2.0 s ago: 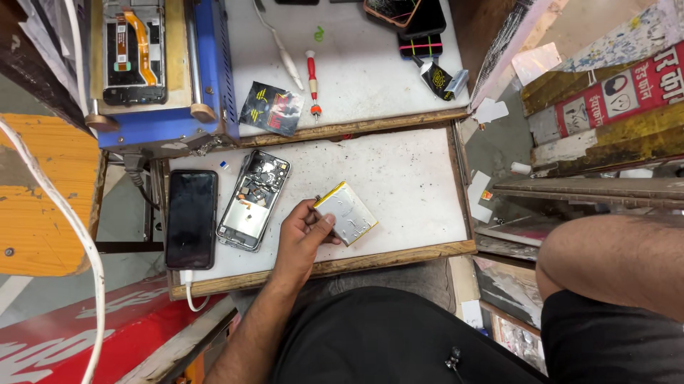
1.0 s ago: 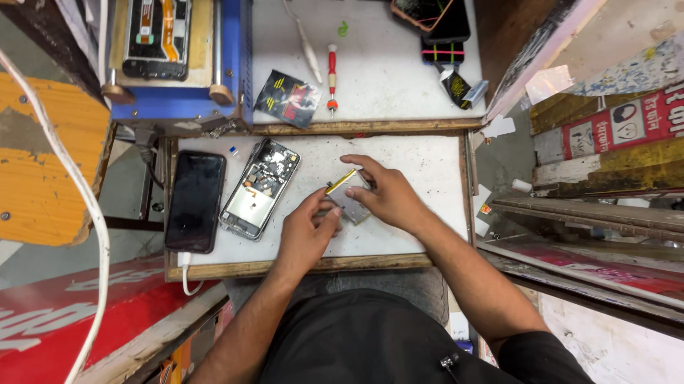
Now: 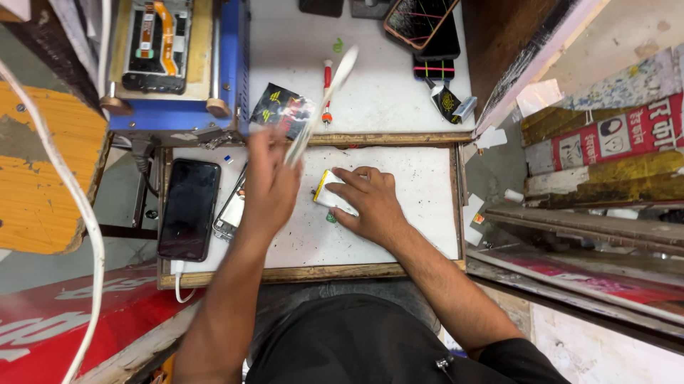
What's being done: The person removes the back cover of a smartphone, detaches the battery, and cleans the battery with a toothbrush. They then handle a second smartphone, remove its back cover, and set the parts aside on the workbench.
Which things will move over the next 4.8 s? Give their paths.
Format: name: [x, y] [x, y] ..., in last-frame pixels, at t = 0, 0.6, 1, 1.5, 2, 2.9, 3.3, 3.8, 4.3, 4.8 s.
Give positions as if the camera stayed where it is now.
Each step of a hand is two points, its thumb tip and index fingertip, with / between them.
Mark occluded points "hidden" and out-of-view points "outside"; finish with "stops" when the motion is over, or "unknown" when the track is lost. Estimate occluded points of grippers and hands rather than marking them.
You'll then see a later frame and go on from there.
silver phone battery with yellow edges: [337, 193] [335, 192] [335, 191] [335, 190] [331, 191] [336, 190] [336, 190] [336, 190] [334, 188] [333, 179]
white toothbrush: [321, 105] [305, 214] [304, 215] [302, 204] [215, 187] [308, 224] [482, 64] [459, 79] stops
black smartphone with white charging cable: [189, 209] [189, 209] [189, 209] [189, 209] [189, 209] [189, 209] [193, 201] [190, 190] [201, 191] [201, 191]
left hand: [287, 162]/[281, 137] [297, 269]/[296, 233] [298, 265]/[297, 230] [291, 246]/[285, 214] [215, 217]/[200, 194] [286, 247]/[282, 224] [211, 239]/[179, 213] [206, 223]/[179, 194] [193, 78]/[161, 53] [188, 76]/[168, 64]
right hand: [335, 214]/[330, 188] [337, 213]/[331, 189] [337, 210]/[330, 188] [336, 212]/[329, 191] [338, 212]/[326, 198] [340, 210]/[337, 200] [468, 122]/[461, 107] [435, 123]/[452, 93] [341, 213]/[332, 179] [349, 189]/[343, 174]

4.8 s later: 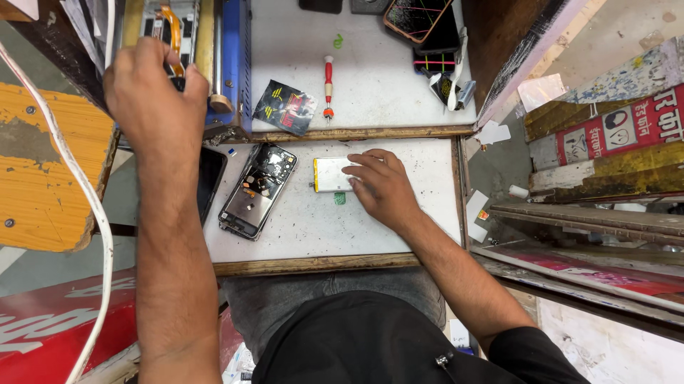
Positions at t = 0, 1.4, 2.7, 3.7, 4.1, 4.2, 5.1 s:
black phone display panel with orange flex cable: [171, 35] [368, 181] [364, 183] stops
thin printed plastic pry card: [285, 107] [311, 210] hidden hidden hidden hidden [288, 228]
left hand: [191, 76]/[171, 64] [297, 215]/[292, 211] [342, 160]/[339, 155] [349, 159]/[346, 153] [347, 167]/[343, 164] [347, 174]/[343, 171] [301, 223]/[291, 223]
right hand: [352, 185]/[346, 171] [400, 159]/[382, 144] [400, 152]/[376, 149] [394, 167]/[375, 155] stops

